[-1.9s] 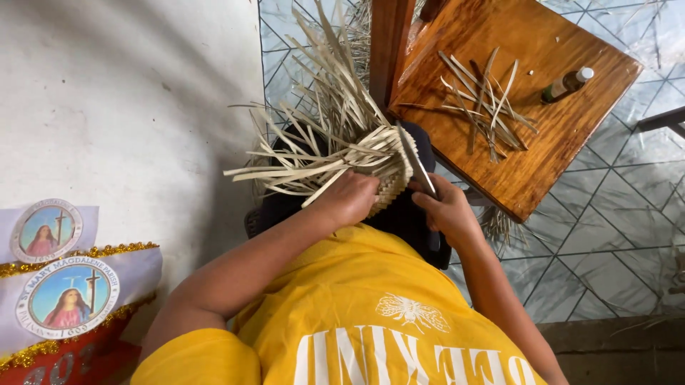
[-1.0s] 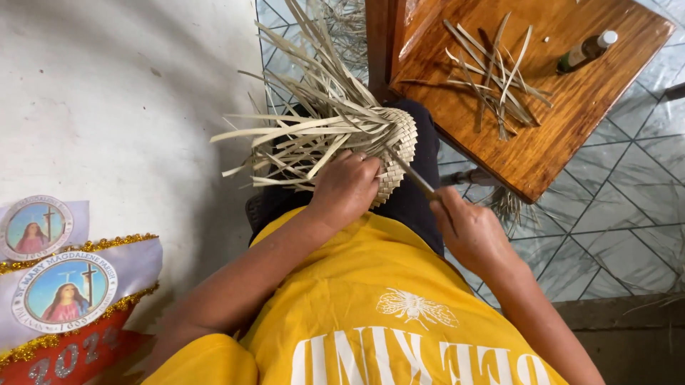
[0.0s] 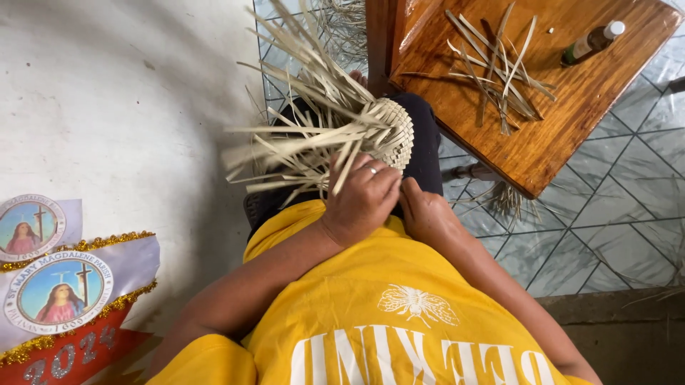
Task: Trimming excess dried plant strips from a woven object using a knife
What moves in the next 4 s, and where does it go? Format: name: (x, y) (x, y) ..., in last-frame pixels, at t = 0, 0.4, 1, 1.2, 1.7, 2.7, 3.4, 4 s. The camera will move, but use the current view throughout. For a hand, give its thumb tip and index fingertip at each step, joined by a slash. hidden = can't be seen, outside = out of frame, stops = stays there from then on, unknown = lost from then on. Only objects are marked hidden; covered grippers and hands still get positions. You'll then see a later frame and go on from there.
knife with black handle: (402, 182) (427, 189) (419, 192) (418, 196) (408, 198) (413, 198) (412, 197) (404, 200)
left hand: (398, 176)/(396, 180) (383, 172)/(386, 166) (386, 177)/(380, 181) (381, 175)/(380, 174) (374, 176)/(377, 174) (376, 185)/(369, 185) (378, 188)/(373, 179) (375, 188)/(369, 187)
right hand: (399, 196)/(405, 195) (445, 214)/(447, 214) (434, 219)/(438, 222) (432, 217)/(435, 225) (425, 211)/(423, 224) (434, 219)/(428, 217) (425, 219)/(430, 224) (420, 221)/(423, 224)

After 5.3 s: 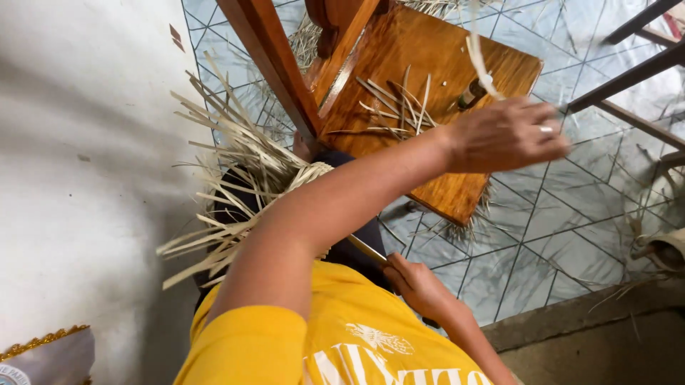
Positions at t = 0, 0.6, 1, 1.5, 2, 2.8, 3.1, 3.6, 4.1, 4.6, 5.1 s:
knife with black handle: (369, 250) (367, 219) (356, 202) (350, 196) (304, 171) (372, 178) (361, 209) (361, 230) (334, 223) (329, 221) (339, 216)
woven straw piece with loose strips: (303, 178) (309, 191) (303, 195) (305, 191) (274, 182) (304, 181) (312, 180) stops
bunch of dried plant strips: (482, 66) (433, 93) (433, 93) (433, 93) hidden hidden hidden hidden hidden hidden hidden
left hand: (547, 134)/(544, 139) (316, 249)/(322, 246) (305, 225)/(308, 227) (303, 243)/(295, 236) (271, 216)/(276, 219) (320, 207)/(314, 210) (319, 213)/(317, 215) (319, 226)/(318, 225) (318, 223)/(315, 226) (316, 223)/(314, 226) (304, 200)/(303, 199)
right hand: (389, 274)/(394, 278) (373, 245)/(379, 251) (361, 224)/(363, 233) (358, 218)/(356, 210) (304, 208)/(302, 183) (369, 201)/(372, 212) (378, 229)/(384, 226) (388, 251)/(402, 248) (358, 235)/(365, 242) (353, 238)/(363, 244) (358, 238)/(371, 239)

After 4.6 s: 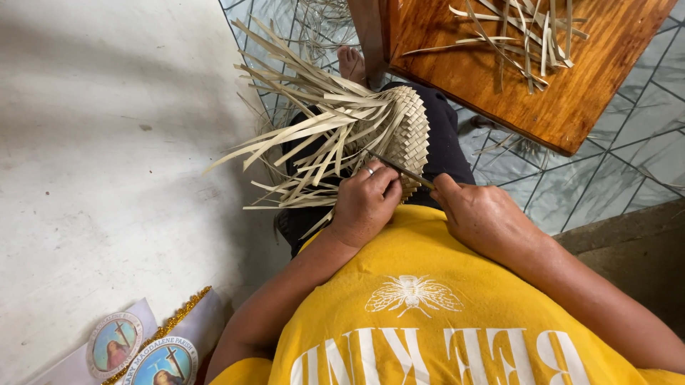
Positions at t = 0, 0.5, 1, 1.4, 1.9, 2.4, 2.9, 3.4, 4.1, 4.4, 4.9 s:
knife with black handle: (410, 174) (420, 168) (426, 178) (426, 180) (423, 183) (413, 179) (432, 173) (437, 189) (430, 180) (422, 175) (403, 167)
woven straw piece with loose strips: (392, 133) (394, 131) (396, 132) (398, 135) (397, 133) (396, 132) (410, 134) (402, 131) (401, 124) stops
left hand: (395, 178)/(394, 182) (383, 154)/(382, 153) (394, 183)/(392, 183) (401, 180)/(397, 182) (395, 186)/(392, 183) (397, 183)/(396, 180) (395, 166)/(390, 165) (389, 186)/(391, 186) (399, 180)/(399, 171) (400, 178)/(403, 174) (403, 189)/(408, 183)
right hand: (441, 196)/(449, 200) (445, 195)/(458, 194) (455, 200)/(465, 202) (450, 201)/(458, 201) (445, 201)/(455, 204) (438, 203)/(448, 203) (459, 198)/(466, 199) (464, 211)/(481, 212) (459, 200)/(466, 204) (449, 201)/(459, 200) (421, 186)/(430, 183)

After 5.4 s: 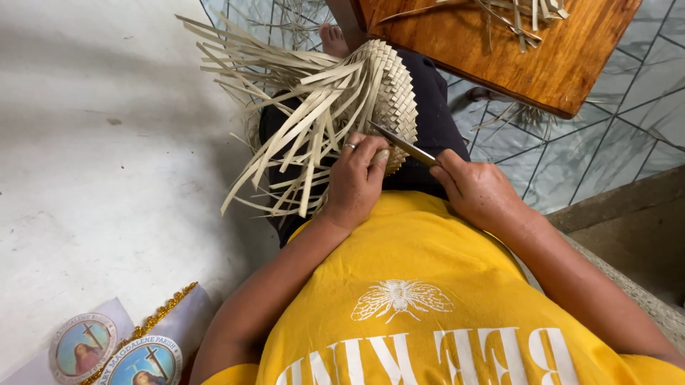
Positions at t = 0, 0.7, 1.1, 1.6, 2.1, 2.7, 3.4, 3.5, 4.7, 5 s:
knife with black handle: (413, 151) (396, 152) (403, 162) (472, 117) (502, 128) (512, 124) (386, 121) (406, 96) (409, 85) (420, 137)
woven straw piece with loose strips: (377, 98) (369, 101) (379, 107) (401, 131) (401, 131) (401, 131) (341, 111) (351, 123) (355, 106) (346, 107)
bunch of dried plant strips: hidden (286, 152) (287, 140) (245, 120) outside (518, 6) (518, 6) hidden hidden hidden
left hand: (385, 150)/(387, 148) (382, 160)/(384, 154) (383, 154)/(383, 158) (348, 104)/(357, 80) outside outside (343, 141)/(361, 139) (346, 133)/(359, 132) (380, 143)/(381, 156) (380, 144)/(377, 152)
right hand: (436, 172)/(447, 175) (420, 167)/(430, 172) (421, 171)/(421, 188) (492, 142)/(489, 156) (508, 148)/(503, 159) (507, 151)/(517, 162) (397, 146)/(400, 126) (409, 135)/(408, 119) (404, 124)/(421, 100) (445, 157)/(449, 153)

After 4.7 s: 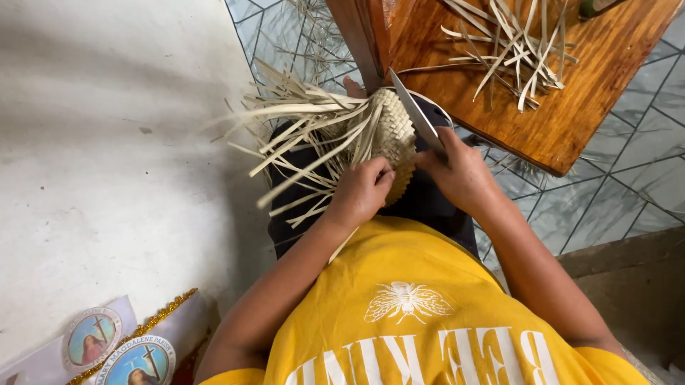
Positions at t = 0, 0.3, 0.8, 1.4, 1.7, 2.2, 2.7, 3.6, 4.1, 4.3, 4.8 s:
knife with black handle: (422, 122) (429, 171) (405, 179) (397, 181) (392, 173) (426, 186) (431, 196) (419, 197) (404, 190) (427, 189) (488, 187)
woven straw piece with loose strips: (380, 137) (370, 136) (372, 139) (366, 139) (368, 141) (378, 142) (383, 136) (382, 138) (379, 135) (389, 129) (389, 129)
bunch of dried plant strips: hidden hidden hidden hidden hidden hidden hidden hidden (309, 165) (331, 181) outside
left hand: (391, 172)/(390, 184) (389, 173)/(386, 180) (387, 181)/(383, 186) (380, 181)/(377, 188) (374, 170)/(372, 169) (385, 181)/(373, 184) (392, 188)/(385, 185) (388, 185)/(388, 185) (391, 191)/(392, 186) (453, 180)/(460, 174) outside/(681, 49)
right hand: (415, 157)/(431, 137) (451, 191)/(454, 187) (435, 196)/(437, 193) (422, 200)/(427, 196) (409, 190)/(414, 185) (451, 209)/(454, 206) (455, 219)/(459, 219) (442, 216)/(448, 217) (415, 201)/(422, 199) (421, 199)/(424, 186) (508, 216)/(512, 217)

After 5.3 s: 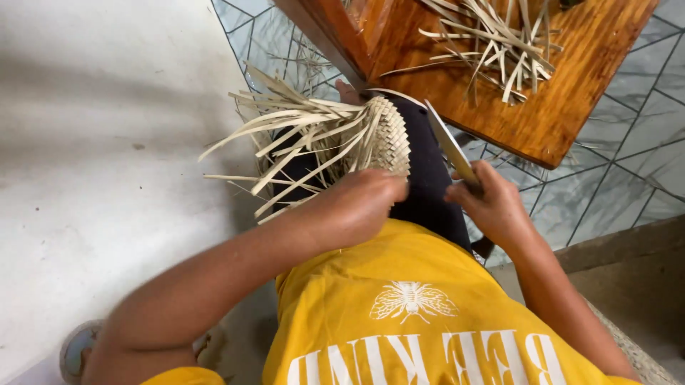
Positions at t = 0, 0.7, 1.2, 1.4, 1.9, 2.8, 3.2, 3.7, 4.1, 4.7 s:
knife with black handle: (457, 155) (437, 196) (430, 191) (435, 184) (432, 198) (410, 194) (404, 187) (442, 196) (497, 174) (396, 122)
woven straw piece with loose strips: (375, 139) (375, 140) (378, 135) (381, 135) (378, 135) (375, 135) (367, 130) (358, 84) (358, 84) (330, 163)
bunch of dried plant strips: hidden hidden hidden hidden hidden hidden (285, 113) outside (508, 13) (508, 13)
left hand: (377, 202)/(384, 208) (384, 188)/(376, 188) (387, 184)/(382, 185) (386, 184)/(388, 184) (387, 184)/(386, 184) (381, 189)/(376, 192) (384, 185)/(381, 187) outside (549, 93)/(554, 96) (371, 204)/(362, 200)
right hand: (451, 192)/(459, 180) (454, 217)/(456, 210) (456, 212)/(461, 214) (456, 203)/(463, 211) (458, 220)/(469, 226) (434, 212)/(443, 216) (417, 203)/(430, 204) (457, 215)/(468, 221) (493, 195)/(501, 197) (390, 167)/(398, 153)

